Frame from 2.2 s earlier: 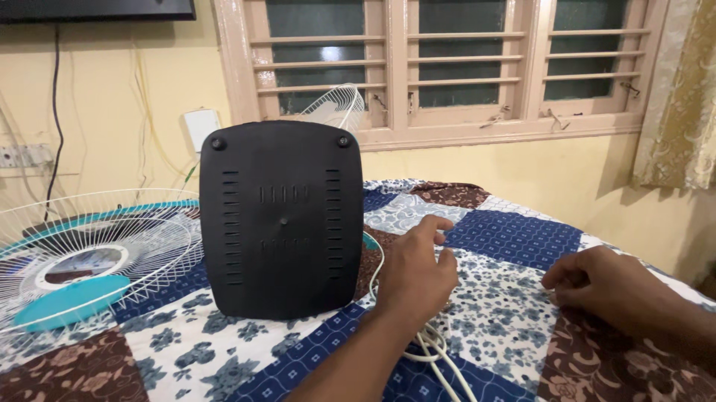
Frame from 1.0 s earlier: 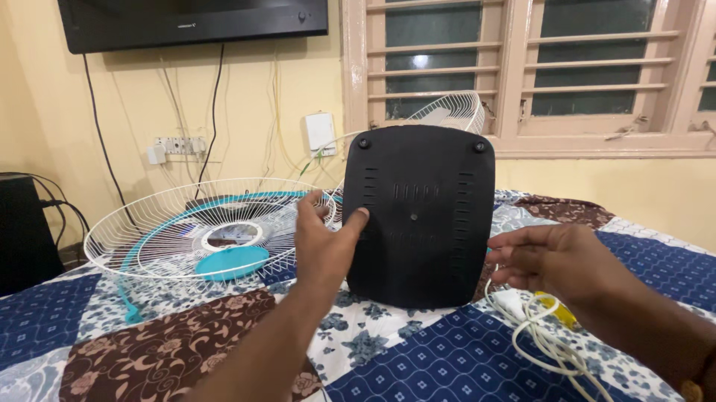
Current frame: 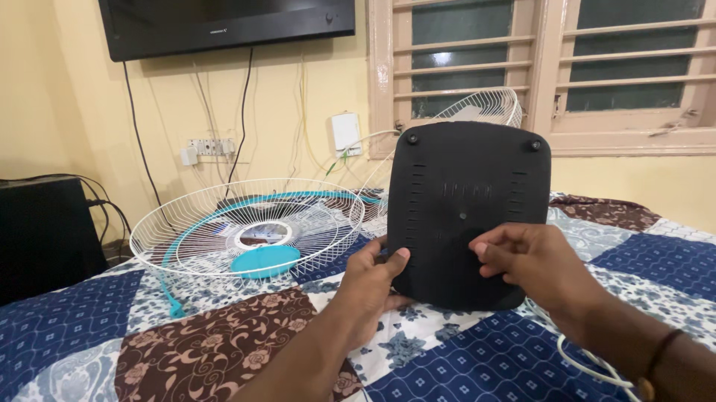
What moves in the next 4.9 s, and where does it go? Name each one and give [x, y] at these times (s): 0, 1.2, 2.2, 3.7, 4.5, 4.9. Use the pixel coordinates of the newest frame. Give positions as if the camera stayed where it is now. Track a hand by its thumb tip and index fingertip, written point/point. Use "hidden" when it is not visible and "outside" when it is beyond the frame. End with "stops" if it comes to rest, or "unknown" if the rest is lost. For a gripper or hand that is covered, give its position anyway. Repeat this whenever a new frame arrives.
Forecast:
table fan with black base: [464, 212] [465, 209] [500, 186] [504, 187] [482, 206] [466, 219]
small silver screw: hidden hidden [451, 245] [435, 252] [410, 283] [410, 283]
left hand: [405, 249]/[407, 242] [404, 244]/[412, 255] [426, 216]/[441, 233] [431, 219]/[441, 234] [413, 239]/[423, 245] [399, 245]/[407, 251]
right hand: [474, 246]/[473, 254] [482, 252]/[476, 251] [454, 249]/[454, 247] [435, 248]/[443, 256] [468, 255]/[473, 250] [485, 257]/[489, 250]

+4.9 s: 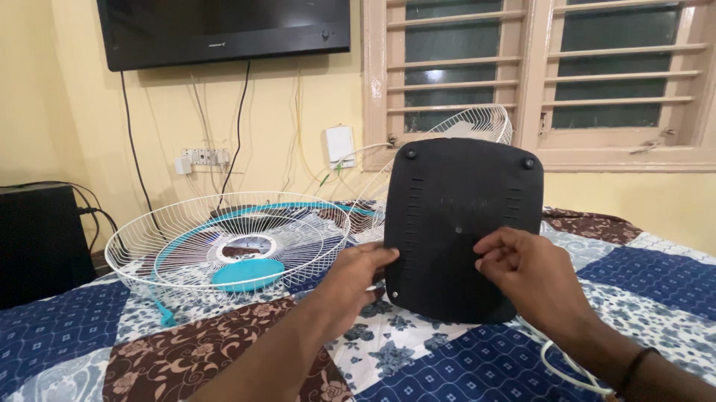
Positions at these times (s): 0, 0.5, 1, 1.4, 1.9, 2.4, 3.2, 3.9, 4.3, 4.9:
table fan with black base: [460, 227] [471, 222] [481, 222] [481, 222] [481, 222] [481, 222] [481, 222] [481, 222] [473, 227] [473, 231]
yellow screwdriver: [586, 319] [586, 319] [586, 319] [589, 318] [612, 273] [614, 194] [465, 240] [507, 230] [479, 265] [470, 291]
left hand: [392, 252]/[400, 257] [434, 153]/[429, 135] [474, 188]/[476, 176] [456, 187]/[457, 173] [456, 190]/[457, 177] [433, 192]/[431, 184] [441, 207]/[455, 225] [379, 233]/[377, 242] [396, 260]/[409, 269] [395, 256]/[404, 270]
right hand: [477, 264]/[482, 258] [576, 234]/[577, 239] [592, 298]/[596, 299] [573, 313]/[579, 321] [594, 275]/[597, 288] [590, 210]/[591, 211] [465, 245]/[469, 249] [507, 244]/[497, 253] [496, 267]/[486, 264] [475, 302]/[466, 288]

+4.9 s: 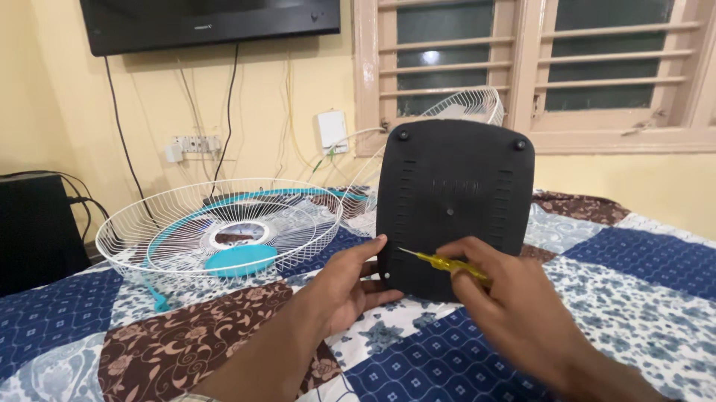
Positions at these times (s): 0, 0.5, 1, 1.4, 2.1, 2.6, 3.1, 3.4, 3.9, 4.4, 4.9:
yellow screwdriver: [445, 264] [434, 290] [433, 287] [431, 287] [430, 284] [428, 285] [428, 284] [422, 283] [415, 284] [414, 290] [433, 263]
right hand: [458, 277]/[449, 265] [432, 303]/[431, 284] [432, 297]/[434, 284] [431, 296]/[433, 285] [431, 298]/[433, 288] [425, 287]/[430, 277] [434, 288]/[438, 291] [424, 283]/[436, 288] [411, 295]/[420, 283] [421, 287]/[415, 306] [441, 270]/[433, 281]

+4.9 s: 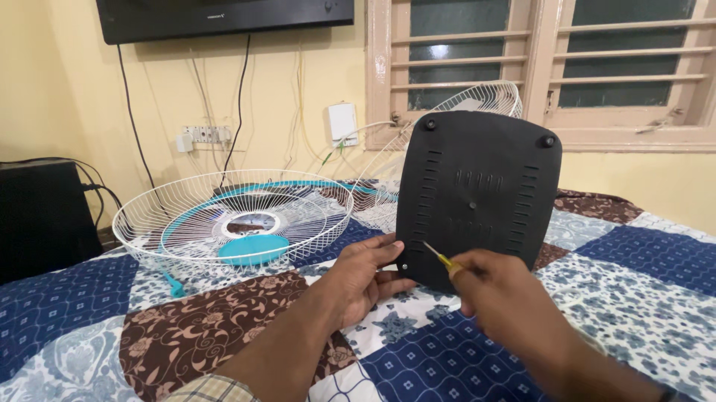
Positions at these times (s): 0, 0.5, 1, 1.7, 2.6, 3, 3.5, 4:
yellow screwdriver: [447, 262] [443, 294] [442, 294] [423, 291] [446, 289] [440, 291] [431, 289] [467, 260]
left hand: [398, 244]/[408, 239] [399, 245]/[410, 242] [399, 245]/[411, 241] [401, 248]/[411, 245] [398, 249]/[410, 245] [399, 249]/[410, 245] [400, 248]/[410, 244] [396, 267]/[410, 242]
right hand: [455, 269]/[447, 280] [445, 306]/[435, 281] [444, 307]/[437, 284] [429, 299]/[438, 315] [446, 302]/[445, 288] [439, 297]/[445, 294] [441, 284]/[439, 295] [476, 278]/[474, 258]

